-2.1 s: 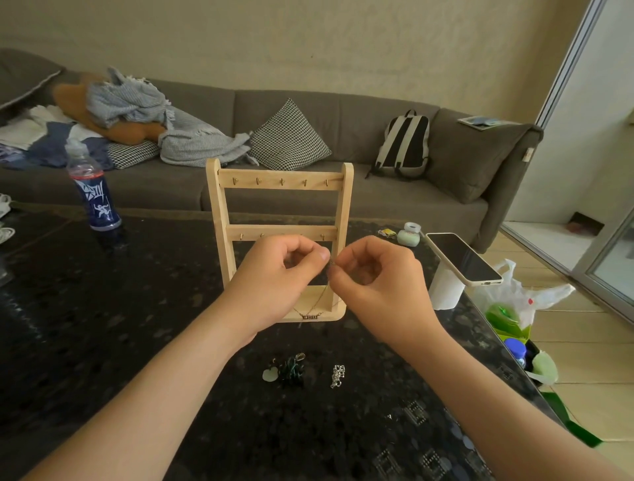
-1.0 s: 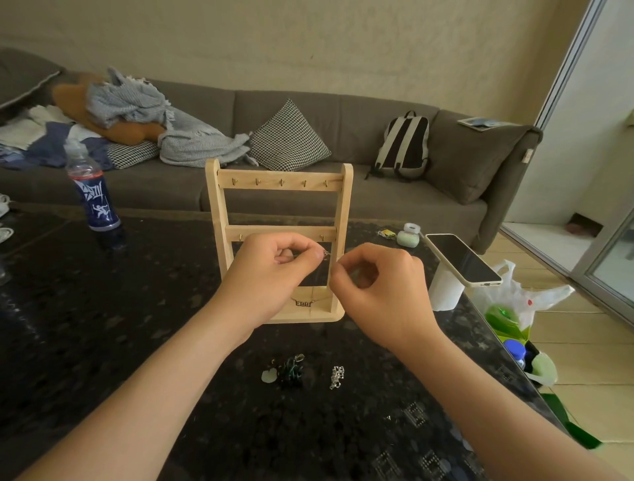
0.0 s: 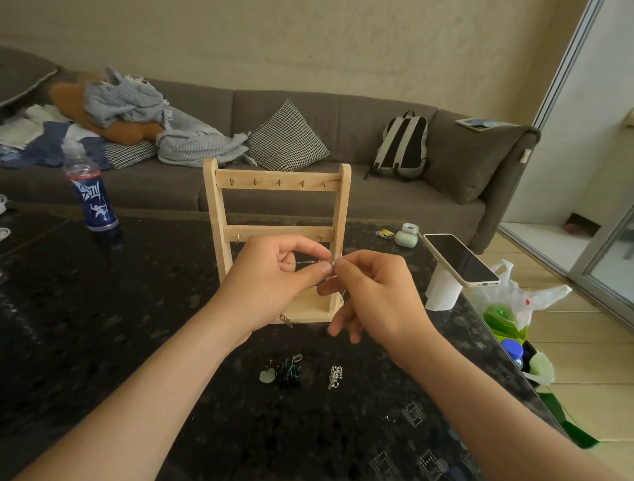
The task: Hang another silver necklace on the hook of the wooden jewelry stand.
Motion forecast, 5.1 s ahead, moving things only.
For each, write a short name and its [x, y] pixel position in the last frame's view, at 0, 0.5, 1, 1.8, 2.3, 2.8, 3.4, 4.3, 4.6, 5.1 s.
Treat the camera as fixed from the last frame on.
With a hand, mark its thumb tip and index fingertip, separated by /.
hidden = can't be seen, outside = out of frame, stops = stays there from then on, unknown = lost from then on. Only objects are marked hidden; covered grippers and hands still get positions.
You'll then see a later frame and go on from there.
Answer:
silver necklace with pendant: [291, 318] [309, 312] [300, 315] [320, 301] [317, 302] [309, 321] [324, 316] [315, 332] [304, 319] [314, 313]
left hand: [328, 260]/[330, 256] [326, 265]/[321, 269] [321, 261]/[317, 262] [321, 273]/[318, 274] [321, 278]/[318, 277] [323, 265]/[330, 268] [327, 272]/[329, 271] [334, 277]/[337, 282] [332, 253]/[343, 270] [322, 252]/[328, 255]
right hand: [340, 263]/[327, 276] [342, 257]/[335, 265] [345, 257]/[335, 254] [329, 282]/[326, 265] [335, 273]/[330, 275] [335, 286]/[327, 293] [335, 275]/[331, 280] [341, 270]/[330, 289] [338, 264]/[323, 283] [340, 254]/[327, 268]

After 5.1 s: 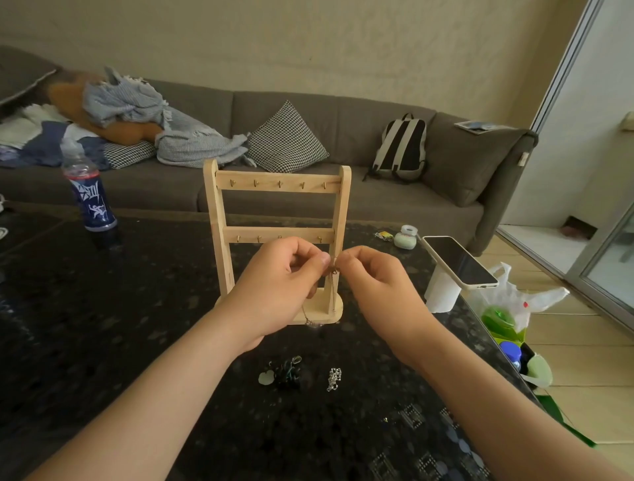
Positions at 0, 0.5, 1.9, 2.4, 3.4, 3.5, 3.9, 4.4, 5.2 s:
silver necklace with pendant: [314, 315] [315, 319] [304, 309] [317, 315] [329, 309] [325, 315] stops
left hand: [323, 254]/[328, 257] [327, 266]/[331, 260] [324, 253]/[334, 255] [331, 261]/[335, 258] [336, 258]/[340, 261] [335, 255]/[341, 259] [321, 250]/[336, 255] [330, 272]/[333, 280] [325, 264]/[332, 261]
right hand: [341, 256]/[327, 270] [339, 263]/[323, 275] [340, 260]/[340, 269] [340, 263]/[343, 270] [339, 267]/[345, 279] [339, 266]/[340, 273] [340, 269]/[340, 274] [338, 272]/[339, 277] [341, 269]/[346, 260]

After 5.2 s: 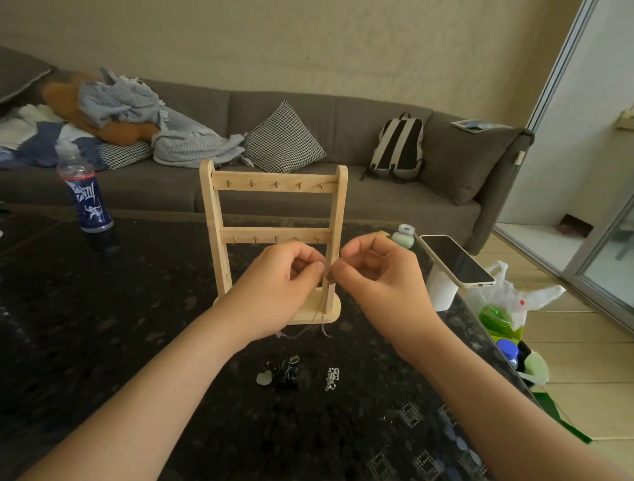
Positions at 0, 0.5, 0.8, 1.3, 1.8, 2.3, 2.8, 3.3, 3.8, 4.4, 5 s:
silver necklace with pendant: [323, 312] [321, 311] [318, 316] [320, 315] [320, 331] [315, 311] [311, 311] [319, 310] [327, 333] [314, 317] [319, 309]
left hand: [322, 263]/[329, 260] [321, 267]/[326, 263] [323, 263]/[328, 261] [330, 267]/[335, 258] [329, 277]/[325, 277] [325, 265]/[332, 277] [307, 263]/[308, 277] [330, 263]/[337, 280] [332, 251]/[346, 273] [328, 240]/[343, 258] [319, 238]/[334, 261]
right hand: [338, 268]/[343, 259] [330, 271]/[322, 265] [333, 267]/[327, 270] [339, 266]/[332, 269] [333, 282]/[324, 286] [334, 271]/[330, 277] [333, 262]/[327, 279] [338, 259]/[354, 268] [339, 266]/[347, 276] [341, 252]/[337, 263] [341, 262]/[330, 256]

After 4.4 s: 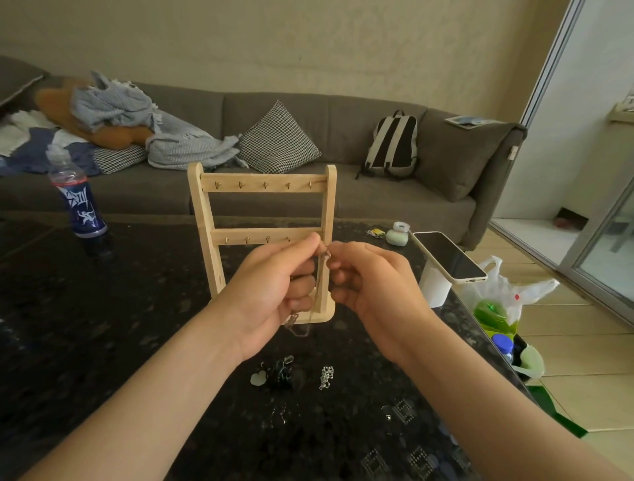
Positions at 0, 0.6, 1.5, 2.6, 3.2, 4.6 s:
silver necklace with pendant: [303, 316] [308, 308] [302, 310] [297, 319] [310, 306] [274, 318]
left hand: [316, 239]/[330, 257] [306, 238]/[322, 260] [317, 240]/[333, 267] [307, 268]/[314, 266] [306, 256]/[299, 253] [287, 244]/[301, 264]
right hand: [330, 251]/[325, 262] [330, 260]/[318, 255] [328, 252]/[321, 271] [326, 257]/[313, 277] [331, 258]/[325, 280] [330, 267]/[319, 266]

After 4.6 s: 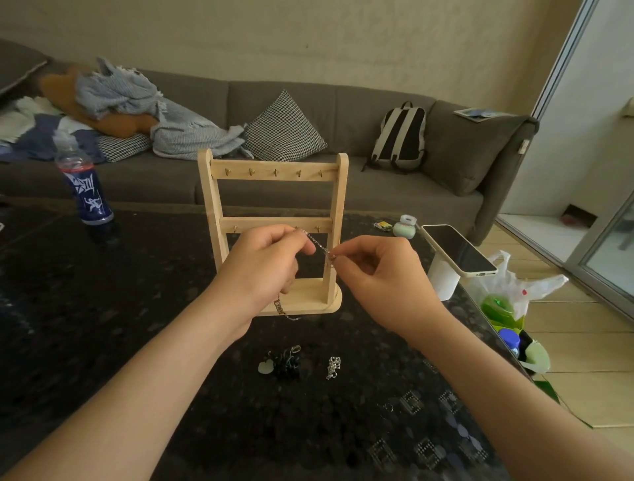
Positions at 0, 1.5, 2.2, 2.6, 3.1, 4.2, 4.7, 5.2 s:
silver necklace with pendant: [284, 306] [296, 310] [308, 323] [297, 315] [304, 324] [328, 314] [308, 286] [302, 295]
left hand: [298, 233]/[312, 253] [316, 255]/[323, 259] [318, 248]/[328, 253] [322, 252]/[328, 254] [322, 254]/[327, 257] [329, 235]/[337, 247] [321, 224]/[336, 243] [329, 227]/[337, 237]
right hand: [341, 257]/[330, 256] [334, 264]/[325, 263] [328, 260]/[325, 261] [330, 260]/[330, 265] [336, 267]/[332, 276] [352, 249]/[344, 262] [342, 236]/[327, 246] [348, 238]/[342, 254]

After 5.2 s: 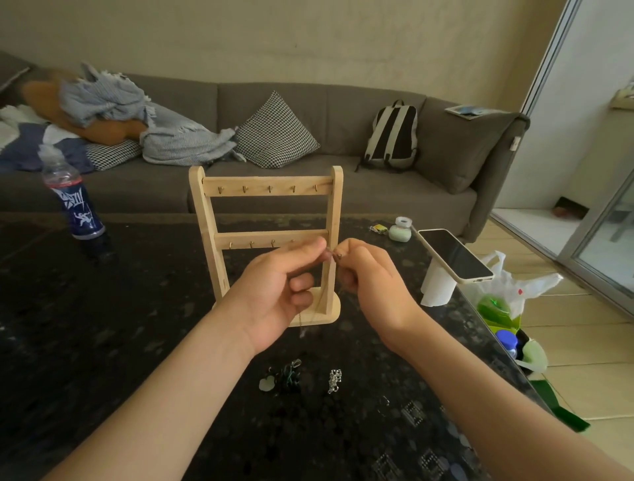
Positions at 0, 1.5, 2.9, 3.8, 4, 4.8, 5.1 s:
silver necklace with pendant: [300, 315] [318, 342] [299, 334] [320, 331] [325, 340] [315, 334] [321, 320]
left hand: [325, 245]/[333, 255] [328, 251]/[330, 248] [324, 270]/[325, 267] [326, 274]/[335, 269] [329, 264]/[336, 261] [319, 262]/[330, 256] [317, 266]/[329, 257]
right hand: [344, 255]/[339, 272] [349, 270]/[341, 273] [325, 279]/[329, 282] [334, 282]/[324, 285] [338, 282]/[322, 289] [341, 281]/[338, 286] [348, 267]/[332, 284]

